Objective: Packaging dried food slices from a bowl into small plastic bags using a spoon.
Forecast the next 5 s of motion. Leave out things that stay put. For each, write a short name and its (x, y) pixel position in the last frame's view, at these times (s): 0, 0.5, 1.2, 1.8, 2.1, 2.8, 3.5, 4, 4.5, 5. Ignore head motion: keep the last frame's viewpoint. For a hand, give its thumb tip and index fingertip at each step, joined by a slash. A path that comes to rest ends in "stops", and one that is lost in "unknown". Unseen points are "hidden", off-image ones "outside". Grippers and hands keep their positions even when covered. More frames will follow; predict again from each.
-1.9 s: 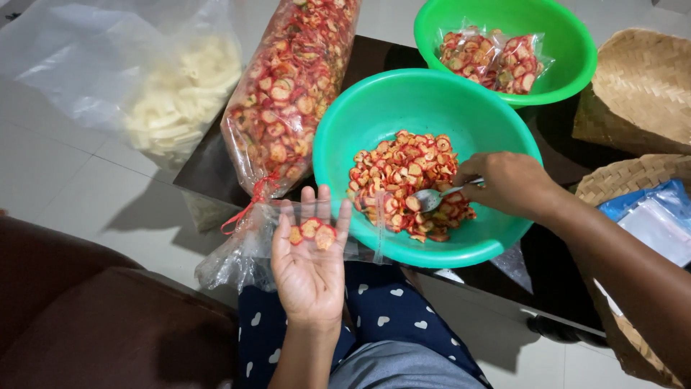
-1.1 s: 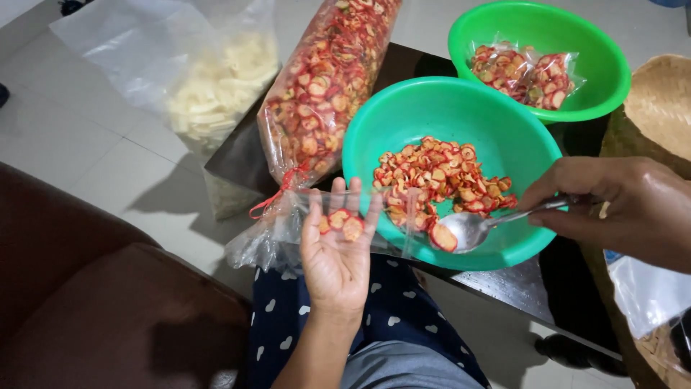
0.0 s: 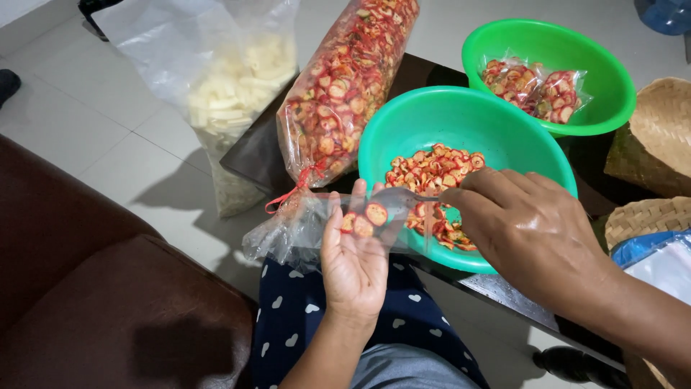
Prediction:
metal spoon: (423, 199) (450, 195) (544, 183) (493, 171) (484, 185) (486, 173) (470, 177) (500, 184) (485, 225) (438, 228)
small clear plastic bag: (369, 221) (368, 223) (370, 227) (365, 236) (353, 234) (358, 232) (357, 233) (354, 232) (359, 237) (363, 241)
left hand: (336, 211)/(336, 196) (341, 211)/(337, 199) (338, 216)/(336, 199) (331, 220)/(332, 196) (322, 219)/(324, 194) (326, 216)/(327, 192) (325, 217)/(325, 193) (320, 218)/(318, 192) (327, 223)/(320, 201) (330, 226)/(323, 201)
right hand: (469, 207)/(444, 197) (494, 202)/(481, 194) (580, 184)/(578, 192) (528, 162)/(518, 166) (517, 175)/(510, 184) (522, 164)/(513, 175) (493, 176)/(488, 175) (532, 188)/(523, 182) (526, 221)/(514, 216) (479, 221)/(467, 219)

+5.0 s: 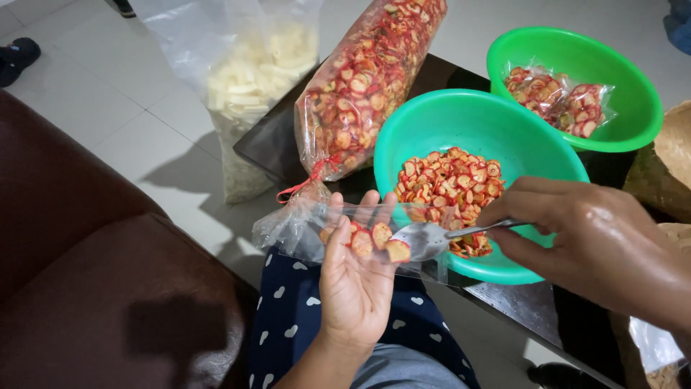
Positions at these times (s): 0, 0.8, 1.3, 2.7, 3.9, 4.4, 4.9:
metal spoon: (453, 233) (431, 210) (544, 178) (524, 188) (512, 183) (511, 183) (532, 207)
small clear plastic bag: (376, 240) (371, 235) (356, 229) (370, 232) (376, 233) stops
left hand: (343, 222)/(338, 196) (337, 224)/(336, 198) (321, 219)/(326, 194) (339, 216)/(343, 191) (343, 217)/(349, 193) stops
right hand: (497, 230)/(484, 227) (484, 216)/(469, 214) (590, 190)/(580, 185) (554, 188)/(545, 187) (537, 187)/(530, 183) (538, 186)/(529, 183) (581, 211)/(565, 205)

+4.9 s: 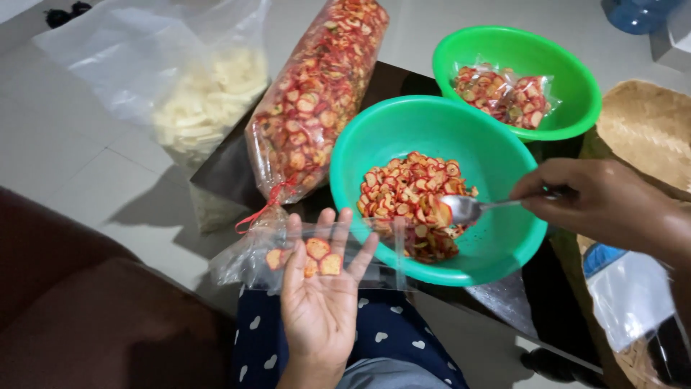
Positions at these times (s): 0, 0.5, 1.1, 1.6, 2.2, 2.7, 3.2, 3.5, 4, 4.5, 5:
metal spoon: (486, 205) (472, 241) (439, 245) (423, 240) (406, 229) (427, 211) (459, 203) (465, 202) (488, 205) (450, 219) (497, 181)
small clear plastic bag: (333, 255) (333, 258) (344, 259) (348, 259) (354, 255) (371, 243) (404, 230) (408, 231) (400, 225) (404, 227) (387, 220)
left hand: (298, 245)/(296, 219) (303, 248)/(295, 222) (315, 250)/(306, 221) (316, 250)/(308, 223) (270, 272)/(316, 211) (276, 264)/(339, 210) (325, 241)/(365, 207) (346, 242)/(361, 208) (338, 241)/(355, 208) (346, 241)/(366, 207) (335, 240)/(353, 214)
right hand: (530, 204)/(516, 200) (516, 235)/(498, 230) (475, 239)/(458, 235) (461, 237)/(446, 231) (444, 224)/(434, 217) (468, 209)/(457, 202) (510, 195)/(495, 197) (508, 195)/(495, 195) (534, 204)/(517, 197) (495, 216)/(480, 213) (545, 187)/(534, 175)

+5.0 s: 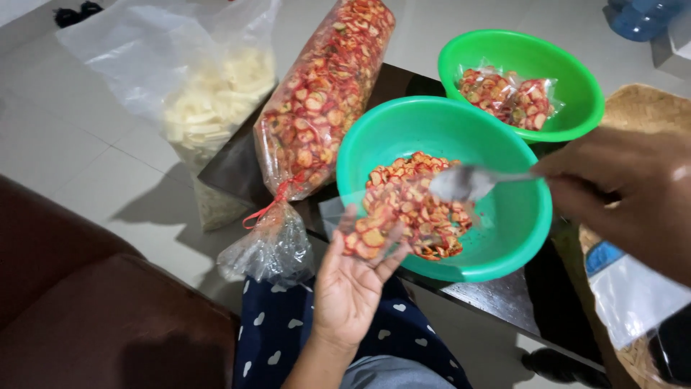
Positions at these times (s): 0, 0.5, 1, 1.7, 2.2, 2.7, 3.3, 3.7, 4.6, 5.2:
metal spoon: (497, 177) (494, 170) (481, 177) (475, 172) (465, 178) (478, 172) (535, 183) (483, 206) (434, 208) (470, 185)
small clear plastic bag: (389, 216) (363, 202) (369, 198) (370, 198) (373, 198) (372, 200) (386, 208) (402, 217) (401, 220) (390, 212)
left hand: (337, 235)/(355, 210) (303, 230)/(317, 200) (310, 226)/(323, 197) (310, 225)/(325, 198) (312, 225)/(327, 197) (313, 225)/(327, 198) (322, 227)/(341, 201) (344, 233)/(363, 202) (352, 233)/(384, 209) (343, 232)/(370, 209)
right hand: (543, 183)/(533, 172) (527, 169)/(517, 166) (507, 176)/(498, 174) (503, 170)/(492, 170) (483, 178)/(476, 174) (505, 172)/(495, 170) (580, 184)/(564, 173) (528, 202)/(510, 196) (473, 200)/(464, 200) (516, 183)/(501, 184)

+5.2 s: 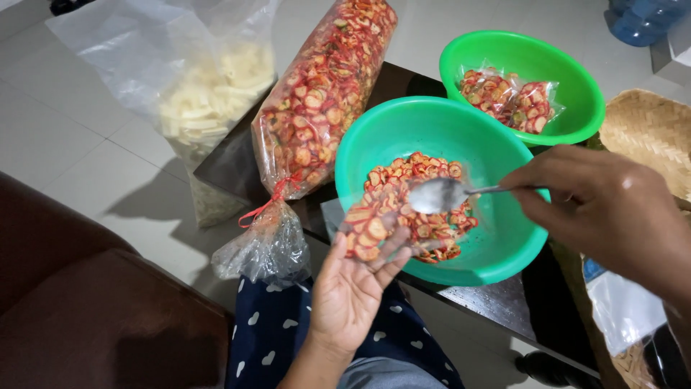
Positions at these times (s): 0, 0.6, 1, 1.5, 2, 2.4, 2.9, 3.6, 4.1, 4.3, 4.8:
metal spoon: (473, 191) (484, 184) (475, 190) (470, 194) (475, 191) (466, 190) (458, 191) (536, 185) (496, 204) (467, 216) (434, 210)
small clear plastic bag: (391, 216) (351, 196) (359, 197) (363, 199) (367, 199) (366, 199) (365, 200) (378, 202) (396, 213) (402, 216) (399, 220)
left hand: (342, 236)/(370, 212) (296, 227)/(321, 199) (305, 227)/(324, 198) (307, 226)/(326, 197) (310, 227)/(332, 199) (309, 228)/(331, 200) (308, 229)/(331, 199) (320, 226)/(351, 201) (341, 232)/(363, 210) (345, 232)/(375, 207) (346, 231)/(378, 207)
right hand: (519, 190)/(504, 190) (511, 184)/(502, 181) (501, 188)/(493, 186) (495, 194)/(488, 190) (497, 193)/(491, 189) (492, 190)/(485, 189) (477, 192)/(472, 188) (582, 186)/(568, 181) (544, 204)/(526, 197) (513, 210)/(492, 206) (470, 207)/(462, 201)

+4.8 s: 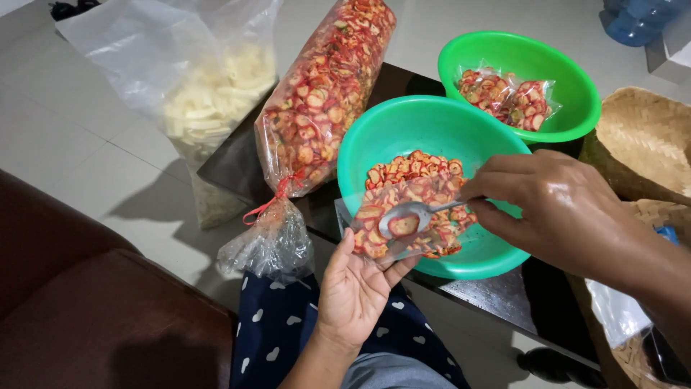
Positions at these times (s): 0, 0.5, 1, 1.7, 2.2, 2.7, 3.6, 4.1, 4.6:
metal spoon: (436, 209) (441, 204) (523, 146) (456, 178) (443, 179) (437, 177) (473, 182) (552, 173) (487, 203)
small clear plastic bag: (402, 218) (400, 217) (354, 198) (365, 198) (364, 198) (367, 198) (369, 199) (388, 208) (408, 217)
left hand: (350, 230)/(381, 206) (340, 229)/(371, 207) (296, 226)/(319, 198) (302, 225)/(328, 200) (301, 226)/(329, 201) (304, 227)/(332, 202) (308, 224)/(335, 201) (327, 227)/(348, 201) (349, 234)/(374, 206)
right hand: (471, 205)/(464, 200) (480, 203)/(474, 197) (568, 153)/(559, 143) (483, 174)/(471, 178) (469, 174)/(461, 178) (466, 167)/(457, 177) (499, 182)/(490, 181) (592, 175)/(576, 169) (533, 203)/(516, 197)

